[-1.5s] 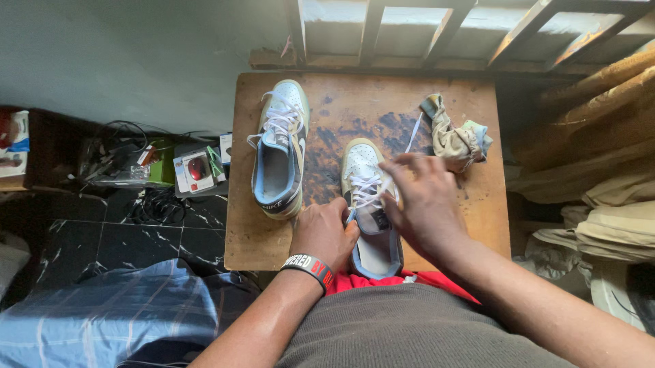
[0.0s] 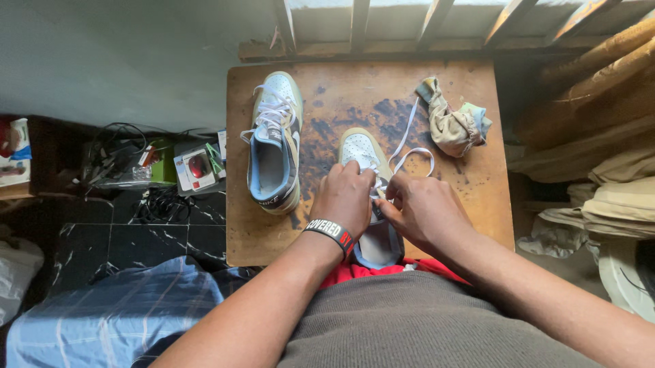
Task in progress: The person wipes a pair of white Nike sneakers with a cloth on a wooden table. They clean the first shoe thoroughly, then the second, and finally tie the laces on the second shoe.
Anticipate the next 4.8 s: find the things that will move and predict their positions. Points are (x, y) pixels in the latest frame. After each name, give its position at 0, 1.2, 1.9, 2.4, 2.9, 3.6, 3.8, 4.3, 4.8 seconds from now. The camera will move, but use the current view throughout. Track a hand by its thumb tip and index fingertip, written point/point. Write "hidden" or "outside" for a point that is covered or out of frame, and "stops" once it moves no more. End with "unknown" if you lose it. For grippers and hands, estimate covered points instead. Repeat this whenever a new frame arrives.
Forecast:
white shoelace: (381, 186) (368, 183) (375, 183) (384, 185) (363, 181) (360, 182) stops
left hand: (367, 197)/(370, 183) (341, 188)/(333, 180) (356, 180)/(346, 171) (369, 195)/(371, 188) (321, 168)/(316, 169) (284, 175)/(274, 165) (327, 181)/(320, 184) (355, 201)/(341, 202) (355, 202)/(345, 193)
right hand: (381, 204)/(393, 197) (386, 199)/(395, 199) (388, 200)/(397, 200) (388, 200)/(397, 199) (389, 199)/(398, 199) (388, 200)/(390, 178) (375, 209)/(364, 185) (368, 187)/(375, 177) (373, 185)/(373, 166)

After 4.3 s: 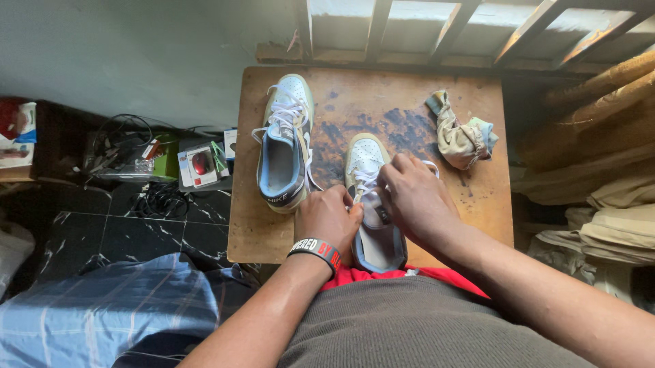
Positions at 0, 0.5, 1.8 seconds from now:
right hand: (377, 191)/(385, 182) (383, 189)/(384, 171) (411, 170)/(418, 169)

